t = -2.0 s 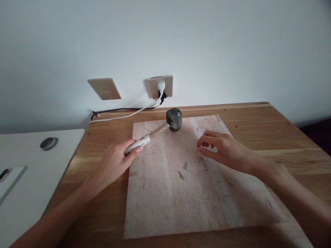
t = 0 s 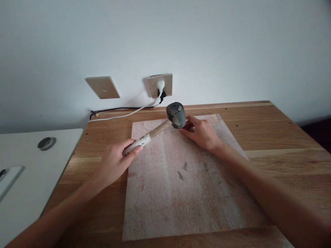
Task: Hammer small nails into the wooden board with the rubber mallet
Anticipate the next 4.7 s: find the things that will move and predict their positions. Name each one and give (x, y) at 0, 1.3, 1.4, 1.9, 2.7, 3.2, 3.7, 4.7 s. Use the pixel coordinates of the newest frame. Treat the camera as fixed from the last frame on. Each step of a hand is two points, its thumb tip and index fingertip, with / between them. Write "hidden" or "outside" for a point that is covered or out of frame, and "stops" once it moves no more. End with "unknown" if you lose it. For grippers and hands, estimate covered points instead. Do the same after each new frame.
rubber mallet with wooden handle: (159, 129) (156, 129) (155, 130) (153, 131) (167, 128) (174, 129) (167, 129) (162, 130)
small metal nail: (185, 167) (185, 167) (185, 167) (185, 167) (185, 167) (185, 167) (199, 131) (199, 128)
small metal nail: (206, 166) (195, 130) (191, 126) (187, 129) (188, 130) hidden hidden hidden
left hand: (140, 148)/(138, 153) (139, 147)/(135, 152) (138, 147)/(135, 153) (136, 148)/(133, 153) (149, 144)/(146, 150) (156, 142)/(151, 145) (148, 145)/(145, 147) (144, 146)/(142, 149)
right hand: (183, 129)/(180, 125) (198, 132)/(194, 134) (195, 127)/(191, 129) (191, 129)/(186, 131) (191, 129)/(190, 121) (198, 161)/(191, 163) (204, 134)/(198, 135) (202, 129)/(199, 129)

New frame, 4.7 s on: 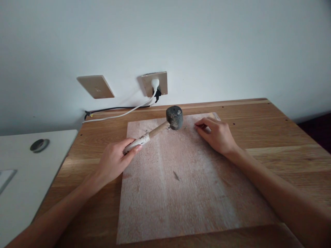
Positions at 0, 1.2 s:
rubber mallet with wooden handle: (158, 130) (177, 125)
left hand: (139, 147)/(137, 149) (158, 139)/(154, 140)
right hand: (198, 128)/(195, 128) (193, 166)/(181, 164)

